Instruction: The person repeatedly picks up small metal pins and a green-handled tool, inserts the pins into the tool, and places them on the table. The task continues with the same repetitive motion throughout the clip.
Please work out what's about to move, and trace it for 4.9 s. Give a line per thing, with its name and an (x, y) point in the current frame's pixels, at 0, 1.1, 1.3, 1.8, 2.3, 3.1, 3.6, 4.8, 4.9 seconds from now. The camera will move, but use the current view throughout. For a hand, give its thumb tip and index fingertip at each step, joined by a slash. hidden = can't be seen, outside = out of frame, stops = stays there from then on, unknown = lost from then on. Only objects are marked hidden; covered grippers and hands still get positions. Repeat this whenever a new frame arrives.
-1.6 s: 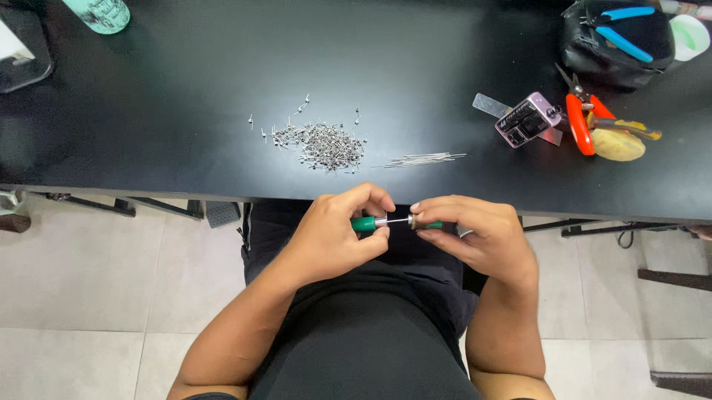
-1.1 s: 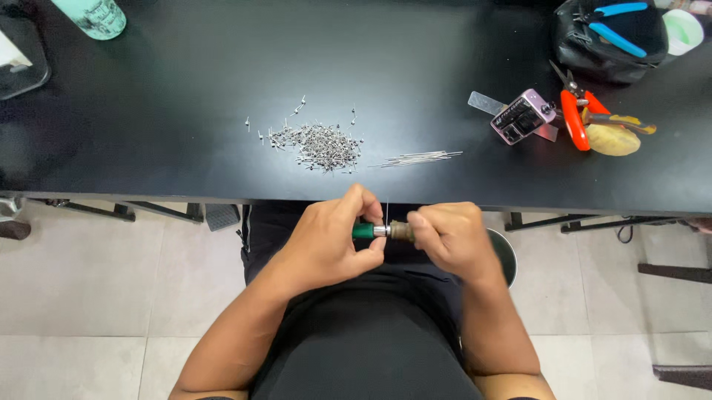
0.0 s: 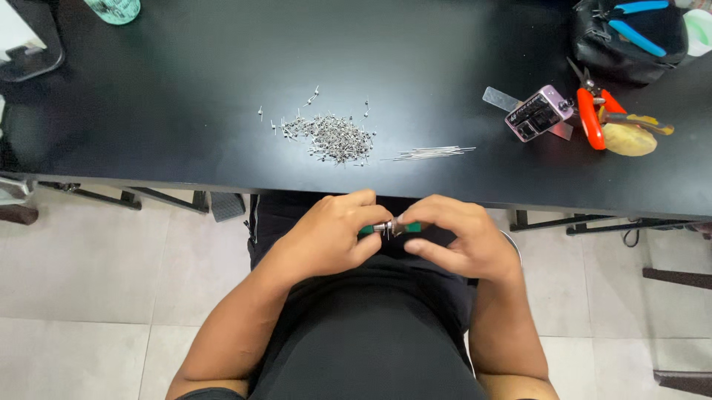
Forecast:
green-handled tool with thin metal shaft: (372, 228) (298, 154) (329, 193) (358, 208) (377, 216) (378, 232) (371, 214) (377, 224) (376, 223)
green-handled winding tool with brown metal collar: (407, 227) hidden hidden hidden (474, 183) (446, 200) (429, 211) (413, 221) (410, 221)
thin metal pin: hidden hidden hidden hidden hidden (411, 219) (387, 190) (395, 223) (390, 229)
left hand: (375, 231)/(387, 227) (329, 149)/(317, 124) (354, 192)/(357, 168) (381, 210)/(388, 195) (384, 218)/(398, 206) (395, 240)/(411, 229) (385, 220)/(390, 199) (379, 220)/(398, 213) (377, 220)/(392, 216)
right hand: (403, 240)/(397, 224) (444, 142)/(444, 143) (447, 136)/(446, 138) (442, 137)/(441, 143) (434, 177)/(436, 177) (410, 220)/(410, 206) (424, 219)/(422, 207) (422, 205)/(427, 238) (410, 232)/(407, 222)

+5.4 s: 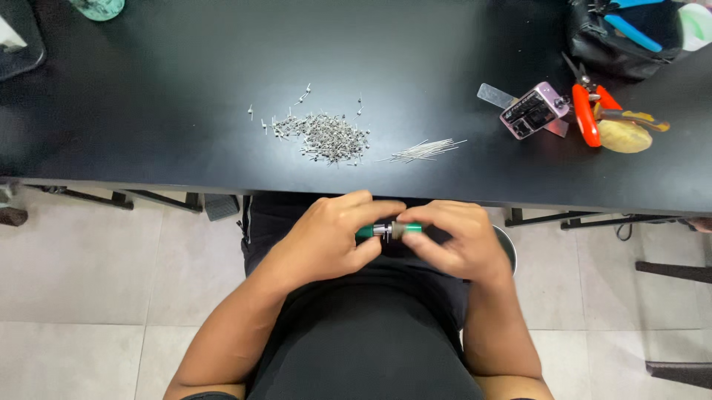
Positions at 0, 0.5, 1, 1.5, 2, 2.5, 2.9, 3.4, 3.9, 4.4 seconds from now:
green-handled tool with thin metal shaft: (369, 231) (372, 225) (312, 155) (350, 206) (373, 225) (373, 228) (370, 216) (378, 228) (375, 226) (371, 226)
green-handled winding tool with brown metal collar: (407, 229) (407, 227) hidden hidden hidden (443, 195) (429, 211) (413, 228) stops
thin metal pin: hidden hidden hidden hidden (407, 222) (403, 205) (385, 190) (398, 211) (394, 218) (392, 226)
left hand: (373, 235)/(399, 214) (376, 223)/(404, 191) (337, 152)/(329, 125) (371, 208)/(381, 189) (393, 231)/(410, 218) (388, 234)/(401, 220) (385, 225)/(387, 204) (389, 236)/(392, 212) (379, 227)/(403, 196) (377, 229)/(397, 218)
right hand: (407, 232)/(403, 224) (411, 207)/(404, 244) (452, 156)/(444, 127) (437, 141)/(436, 144) (411, 213)/(416, 211) (416, 200)/(409, 185) (421, 217)/(419, 206) (418, 213)/(429, 241) (415, 215)/(415, 234) (415, 206)/(423, 240)

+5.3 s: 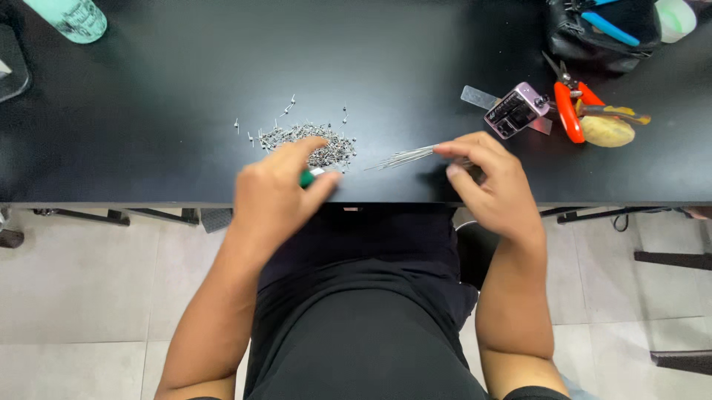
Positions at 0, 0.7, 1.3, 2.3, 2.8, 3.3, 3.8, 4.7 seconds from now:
green-handled tool with thin metal shaft: (308, 177) (337, 205) (355, 231) (354, 223) (365, 235) (362, 236) (362, 234) (293, 171)
green-handled winding tool with brown metal collar: (467, 166) hidden hidden (409, 219) (402, 232) (398, 233) (397, 232) hidden
thin metal pin: hidden hidden (396, 220) (370, 199) (383, 223) (380, 234) (379, 236) hidden
left hand: (333, 175)/(325, 142) (359, 205)/(363, 184) (376, 237)/(391, 218) (370, 230)/(372, 209) (378, 251)/(383, 212) (367, 237)/(383, 226) (364, 237)/(378, 232) (327, 164)/(310, 135)
right hand: (448, 170)/(438, 151) (424, 148)/(426, 151) (403, 204)/(406, 203) (406, 225)/(402, 217) (411, 209)/(412, 249) (404, 214)/(408, 241) (393, 246)/(385, 234) (426, 165)/(427, 145)

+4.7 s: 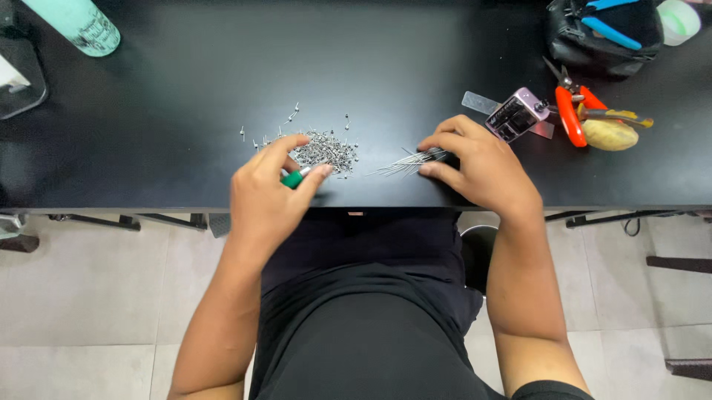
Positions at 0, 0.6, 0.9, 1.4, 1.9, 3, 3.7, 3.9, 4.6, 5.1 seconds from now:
green-handled tool with thin metal shaft: (294, 179) (359, 239) (364, 244) (357, 230) (363, 239) (360, 239) (320, 186) (294, 177) (365, 243) (360, 230)
green-handled winding tool with brown metal collar: hidden hidden hidden (411, 223) (400, 237) (396, 236) (479, 166) (471, 174) (441, 201) (419, 221)
thin metal pin: hidden (404, 225) (393, 236) (371, 205) (383, 227) (378, 243) hidden hidden hidden hidden
thin metal pin: hidden hidden hidden hidden hidden hidden hidden hidden (397, 235) (377, 209)
left hand: (327, 172)/(309, 144) (382, 243)/(397, 223) (382, 252)/(398, 237) (371, 241)/(375, 216) (378, 255)/(378, 217) (368, 239)/(385, 230) (341, 189)/(336, 148) (324, 169)/(311, 147) (385, 250)/(403, 229) (374, 240)/(380, 215)
right hand: (424, 171)/(426, 151) (411, 210)/(414, 212) (397, 224)/(399, 224) (407, 230)/(404, 220) (409, 218)/(410, 253) (394, 243)/(392, 237) (455, 167)/(444, 144) (431, 164)/(430, 153) (406, 214)/(407, 220) (413, 230)/(405, 210)

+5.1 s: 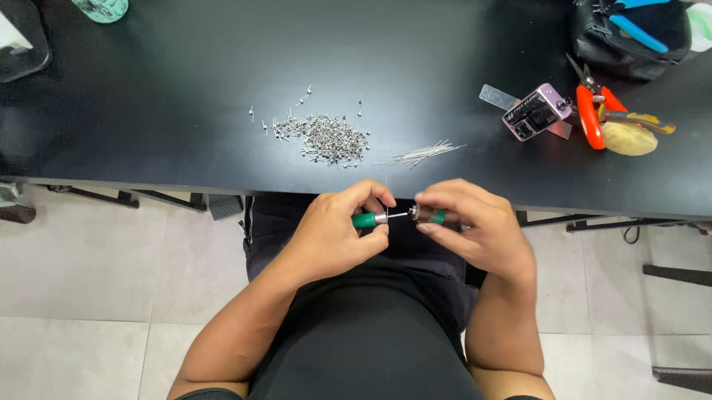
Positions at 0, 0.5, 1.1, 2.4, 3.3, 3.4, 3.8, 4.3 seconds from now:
green-handled winding tool with brown metal collar: (431, 214) (406, 229) (405, 229) (453, 197) (473, 154) (472, 162) (454, 182) (430, 209)
thin metal pin: (387, 199) (389, 218) (386, 239) hidden hidden hidden hidden hidden
thin metal pin: hidden hidden hidden hidden hidden hidden (404, 226) (384, 192)
left hand: (382, 230)/(390, 206) (380, 241)/(388, 224) (375, 230)/(386, 222) (381, 228)/(391, 166) (386, 220)/(395, 202) (389, 224)/(401, 207) (393, 237)/(410, 223) (385, 224)/(387, 205)
right hand: (423, 223)/(417, 203) (413, 233)/(407, 242) (407, 234)/(400, 227) (440, 208)/(437, 183) (440, 145)/(440, 148) (434, 154)/(441, 158) (407, 220)/(413, 220) (421, 218)/(416, 189)

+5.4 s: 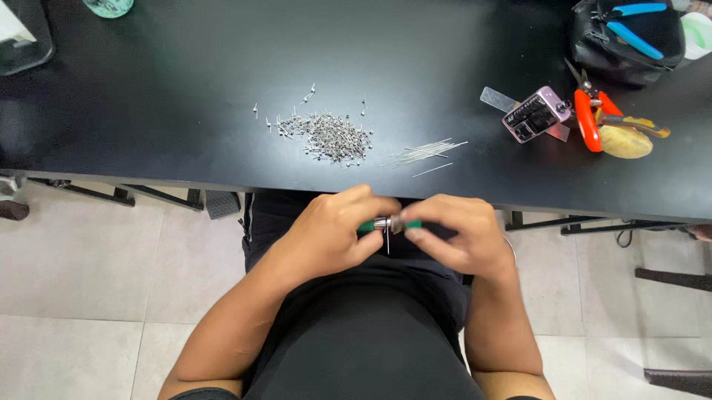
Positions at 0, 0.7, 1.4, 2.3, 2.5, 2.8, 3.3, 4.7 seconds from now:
green-handled tool with thin metal shaft: (370, 224) (369, 226) (317, 159) (370, 231) (371, 234) (367, 219) (366, 230) (372, 225)
green-handled winding tool with brown metal collar: (407, 224) (405, 225) (485, 166) (453, 191) (445, 197) (433, 206) (405, 227) (408, 223)
thin metal pin: (433, 169) (433, 169) (433, 169) (408, 222) (403, 226) (386, 194) (392, 216) (388, 229)
left hand: (376, 227)/(396, 214) (373, 228)/(385, 224) (339, 160)/(332, 130) (390, 237)/(407, 219) (390, 242)/(408, 230) (381, 230)/(391, 206) (381, 238)/(391, 219) (376, 229)/(398, 212)
right hand: (407, 231)/(401, 219) (404, 238)/(398, 223) (455, 175)/(452, 139) (414, 210)/(419, 211) (408, 214)/(411, 215) (425, 217)/(418, 186) (410, 234)/(411, 244) (407, 228)/(405, 220)

